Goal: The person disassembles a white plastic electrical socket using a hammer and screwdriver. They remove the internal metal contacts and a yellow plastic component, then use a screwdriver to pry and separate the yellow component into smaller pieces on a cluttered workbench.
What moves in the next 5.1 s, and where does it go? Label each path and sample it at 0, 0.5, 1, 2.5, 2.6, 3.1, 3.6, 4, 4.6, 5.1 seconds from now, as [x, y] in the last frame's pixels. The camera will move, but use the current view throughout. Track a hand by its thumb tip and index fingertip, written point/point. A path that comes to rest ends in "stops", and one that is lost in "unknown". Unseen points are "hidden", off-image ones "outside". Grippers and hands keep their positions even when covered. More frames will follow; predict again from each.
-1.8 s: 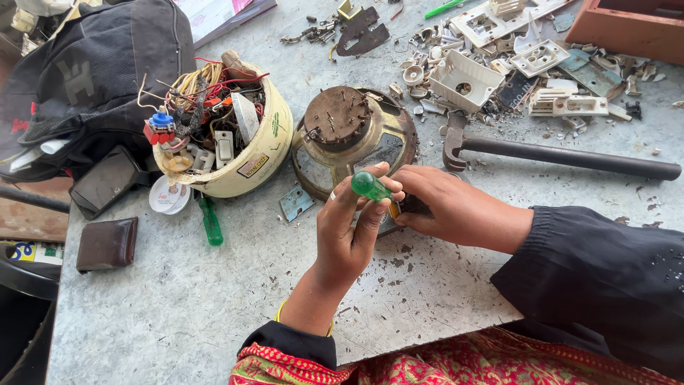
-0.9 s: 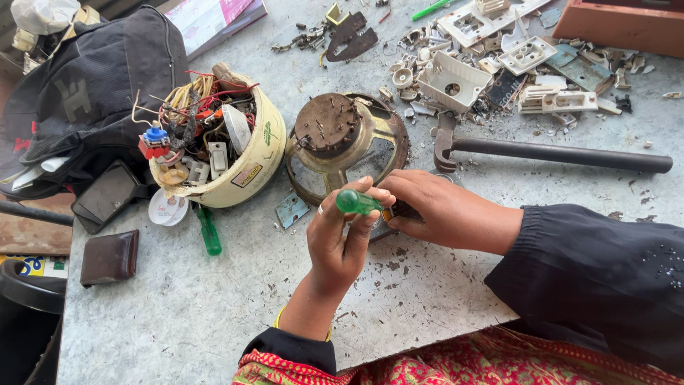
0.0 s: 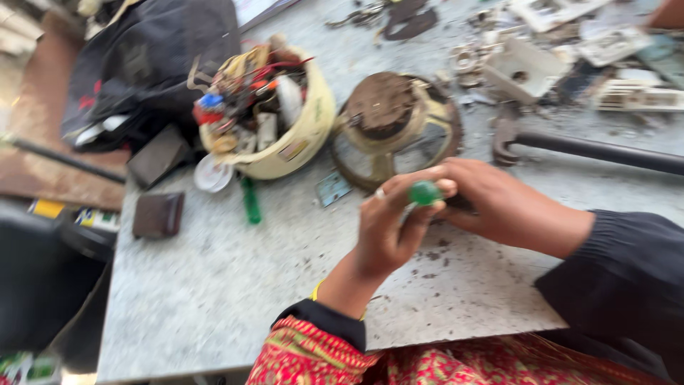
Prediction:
green-handled screwdriver: [425, 194] [424, 194] [418, 192] [417, 154] [426, 157] [419, 160] [418, 162] [425, 164] [420, 153] [415, 147]
left hand: [435, 200]/[441, 181] [434, 202]/[438, 184] [431, 202]/[435, 177] [425, 181]/[433, 154] [428, 183]/[436, 158] [430, 184]/[440, 164] [430, 183]/[439, 164] [434, 185]/[446, 164] [429, 181]/[441, 160] [425, 180]/[438, 155]
right hand: [437, 217]/[429, 184] [441, 218]/[427, 182] [438, 218]/[428, 183] [435, 215]/[430, 181] [436, 214]/[428, 179] [438, 218]/[424, 163] [436, 218]/[424, 168] [438, 219]/[438, 192] [437, 216]/[435, 190] [454, 213]/[442, 168]

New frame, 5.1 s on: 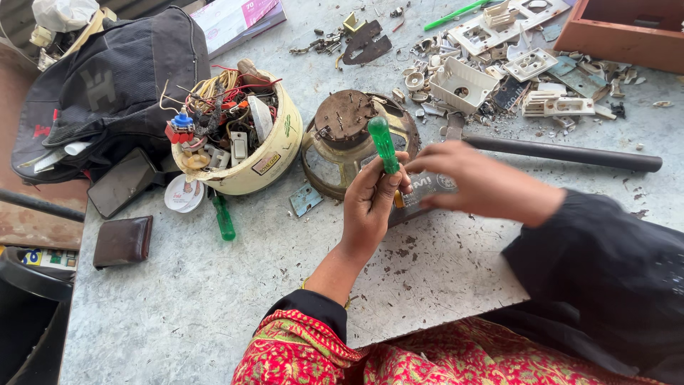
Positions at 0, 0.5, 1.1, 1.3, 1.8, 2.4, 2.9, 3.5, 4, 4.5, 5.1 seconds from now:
green-handled screwdriver: [385, 150] [392, 150] [401, 147] [405, 149] [409, 149] [390, 145] [379, 142] [378, 140] [373, 142] [371, 145] [401, 164]
claw hammer with dark handle: [537, 150] [537, 152] [503, 69] [513, 63] [538, 61] [502, 142] [534, 116] [536, 159] stops
left hand: [396, 177]/[405, 157] [399, 179]/[408, 157] [404, 178]/[411, 156] [405, 180]/[410, 156] [407, 180]/[410, 157] [399, 174]/[405, 155] [394, 172]/[397, 142] [389, 166]/[394, 142] [386, 167]/[389, 143] [389, 171]/[391, 148] [408, 189]/[409, 159]
right hand: [422, 208]/[409, 171] [505, 157]/[505, 133] [510, 106]/[494, 81] [530, 101]/[510, 86] [519, 133]/[493, 82] [510, 149]/[473, 130] [516, 131]/[504, 114] [454, 197]/[444, 160] [406, 217]/[407, 192] [402, 214]/[406, 191] [502, 153]/[513, 126]

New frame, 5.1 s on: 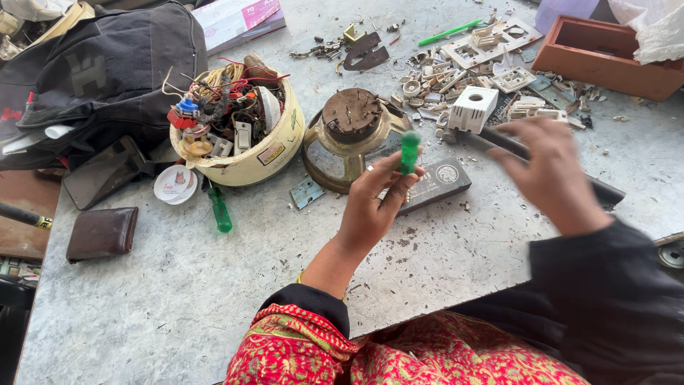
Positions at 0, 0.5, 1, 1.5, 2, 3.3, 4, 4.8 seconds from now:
green-handled screwdriver: [409, 156] [414, 154] [411, 150] [416, 154] [427, 157] [413, 156] [402, 176] [389, 157]
claw hammer with dark handle: [524, 152] [520, 151] [576, 98] [548, 164] [512, 184] [546, 138] [507, 154] [505, 155]
left hand: [415, 180]/[418, 152] [417, 178]/[422, 157] [415, 176]/[419, 152] [416, 177]/[418, 151] [417, 182]/[421, 159] [417, 178]/[418, 153] [416, 187]/[418, 172] [353, 154]/[334, 122]
right hand: [490, 156]/[498, 134] [507, 151]/[500, 130] [576, 139]/[571, 83] [564, 183]/[537, 149] [526, 206]/[508, 152] [543, 172]/[518, 126] [496, 156]/[475, 133] [412, 175]/[394, 145]

